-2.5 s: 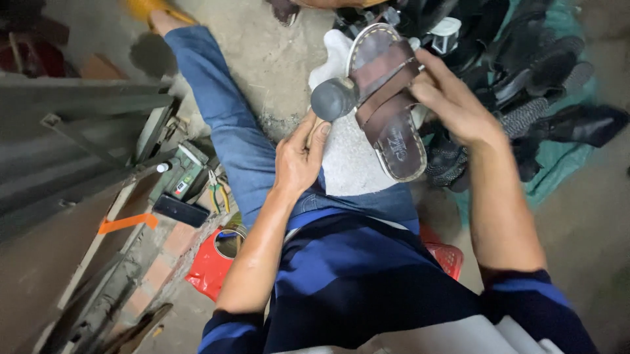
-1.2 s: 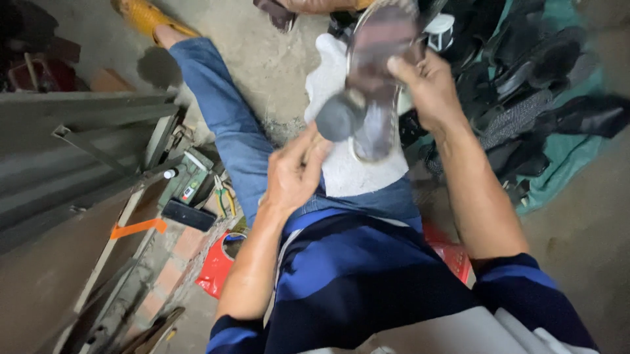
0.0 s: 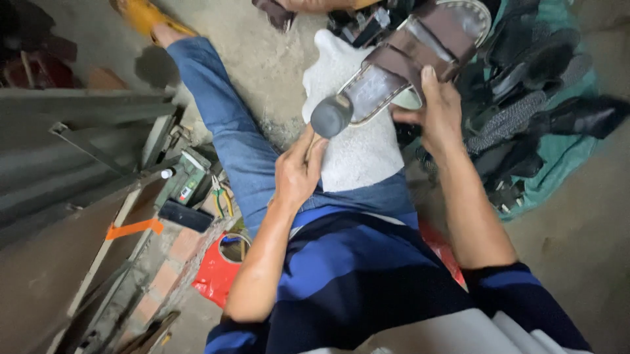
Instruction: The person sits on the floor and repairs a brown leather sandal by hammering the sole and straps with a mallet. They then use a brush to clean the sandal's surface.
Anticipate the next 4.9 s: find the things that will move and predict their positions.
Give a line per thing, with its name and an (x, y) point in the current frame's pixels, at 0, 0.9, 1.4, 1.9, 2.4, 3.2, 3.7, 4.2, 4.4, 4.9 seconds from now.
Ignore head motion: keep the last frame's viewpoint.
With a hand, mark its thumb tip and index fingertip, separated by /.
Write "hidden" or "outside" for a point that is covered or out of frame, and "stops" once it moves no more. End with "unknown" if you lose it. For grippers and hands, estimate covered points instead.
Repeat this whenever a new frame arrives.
brown leather sandal: (413, 61) (417, 42) (400, 92) (378, 105) (377, 110) (375, 81) (368, 84) (373, 89) stops
rubber mallet with wooden handle: (329, 119) (322, 118) (301, 96) (302, 85) (320, 89) (329, 95) (339, 100) (334, 95) (333, 96) (317, 99)
left hand: (322, 145)/(313, 121) (315, 143)/(307, 118) (296, 124)/(286, 100) (302, 115)/(298, 135) (317, 113)/(308, 91) (321, 126)/(304, 148) (331, 127)/(320, 106) (327, 120)/(321, 100) (327, 121)/(321, 101) (314, 125)/(310, 107)
right hand: (426, 69)/(420, 57) (377, 118)/(345, 72) (366, 67)/(397, 62) (383, 75)/(386, 67) (380, 104)/(401, 104) (383, 70)/(397, 61) (375, 73)/(391, 48) (350, 134)/(370, 112) (337, 131)/(363, 101) (353, 127)/(370, 114)

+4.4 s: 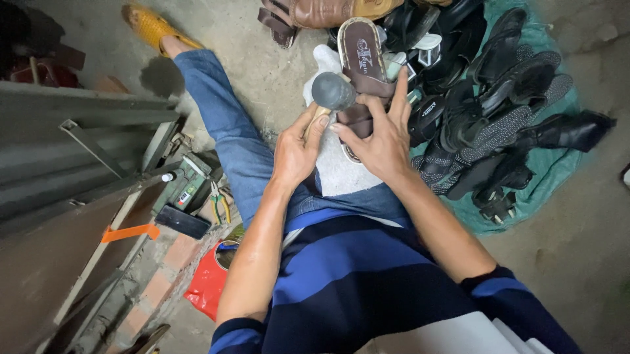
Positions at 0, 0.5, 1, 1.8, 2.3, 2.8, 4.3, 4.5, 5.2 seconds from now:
brown leather sandal: (365, 87) (365, 91) (366, 87) (377, 55) (379, 59) (389, 64) (384, 87) (384, 99) (367, 103)
rubber mallet with wooden handle: (331, 95) (316, 98) (304, 112) (300, 87) (318, 117) (319, 116) (315, 108) (329, 117) (306, 112)
left hand: (325, 118)/(320, 100) (312, 122)/(309, 105) (300, 143)/(297, 122) (297, 120)/(293, 144) (314, 143)/(302, 125) (314, 140)/(303, 123) (311, 132)/(304, 115) (326, 139)/(320, 125) (302, 140)/(309, 143)
right hand: (334, 128)/(358, 101) (349, 126)/(365, 113) (365, 118)/(368, 105) (379, 71)/(391, 45) (382, 73)/(394, 55) (396, 73)/(398, 65) (430, 81)/(437, 76) (428, 106)/(439, 103) (393, 140)/(400, 134)

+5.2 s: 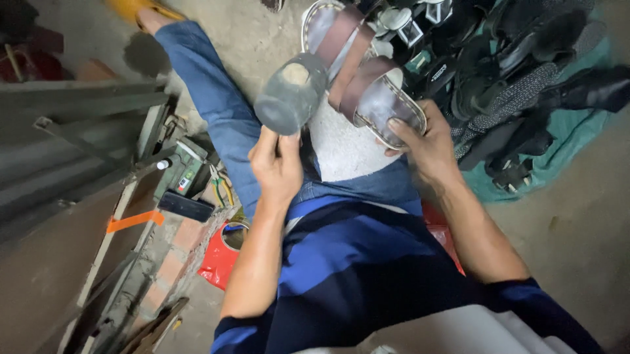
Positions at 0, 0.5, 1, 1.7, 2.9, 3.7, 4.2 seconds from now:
brown leather sandal: (362, 79) (358, 26) (353, 73) (364, 109) (360, 122) (364, 122) (349, 121)
rubber mallet with wooden handle: (290, 96) (265, 75) (284, 81) (219, 212) hidden hidden hidden
yellow shoe brush: hidden hidden hidden (227, 193) hidden (214, 175) (231, 123)
left hand: (289, 129)/(296, 132) (269, 121)/(284, 133) (290, 119)/(293, 124) (225, 227)/(221, 222) (276, 164)/(282, 161) (229, 185)/(228, 184) (245, 150)/(225, 133)
right hand: (393, 121)/(402, 112) (404, 109)/(394, 82) (390, 128)/(365, 106) (382, 134)/(406, 102) (388, 147)/(382, 133) (406, 140)/(395, 142) (388, 140)/(386, 139)

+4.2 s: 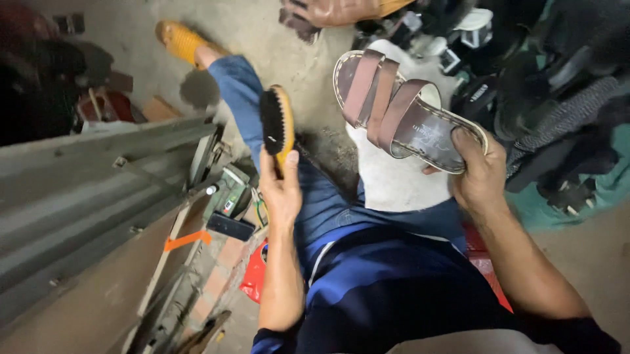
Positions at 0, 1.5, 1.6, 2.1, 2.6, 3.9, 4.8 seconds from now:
brown leather sandal: (407, 113) (414, 139) (419, 138) (397, 130) (390, 129) (405, 156) (420, 114)
yellow shoe brush: (279, 123) (347, 90) (390, 127) (424, 169) (424, 177) (341, 130) (381, 180)
left hand: (292, 150)/(272, 133) (344, 122)/(338, 99) (379, 159)/(378, 129) (400, 201)/(408, 186) (403, 209)/(409, 183) (329, 166)/(323, 141) (368, 209)/(366, 181)
right hand: (454, 131)/(450, 131) (465, 153)/(452, 148) (469, 152)/(456, 147) (481, 142)/(438, 120) (472, 148)/(432, 124) (440, 196)/(443, 164) (428, 158)/(407, 157)

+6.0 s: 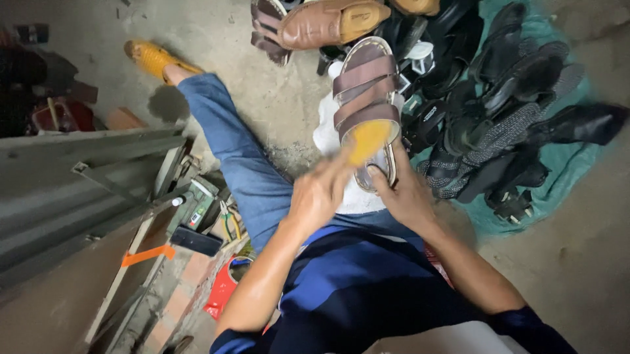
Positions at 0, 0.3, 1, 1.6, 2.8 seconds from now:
brown leather sandal: (369, 110) (369, 117) (371, 127) (383, 113) (407, 105)
yellow shoe brush: (366, 143) (351, 153) (367, 155) (370, 142) (349, 164)
left hand: (353, 169)/(356, 144) (342, 179)/(344, 152) (358, 183)/(359, 165) (360, 173)/(357, 152) (339, 190)/(330, 177)
right hand: (373, 168)/(395, 130) (363, 186)/(381, 148) (411, 107)/(375, 84) (421, 84)/(386, 64) (429, 63)/(405, 60)

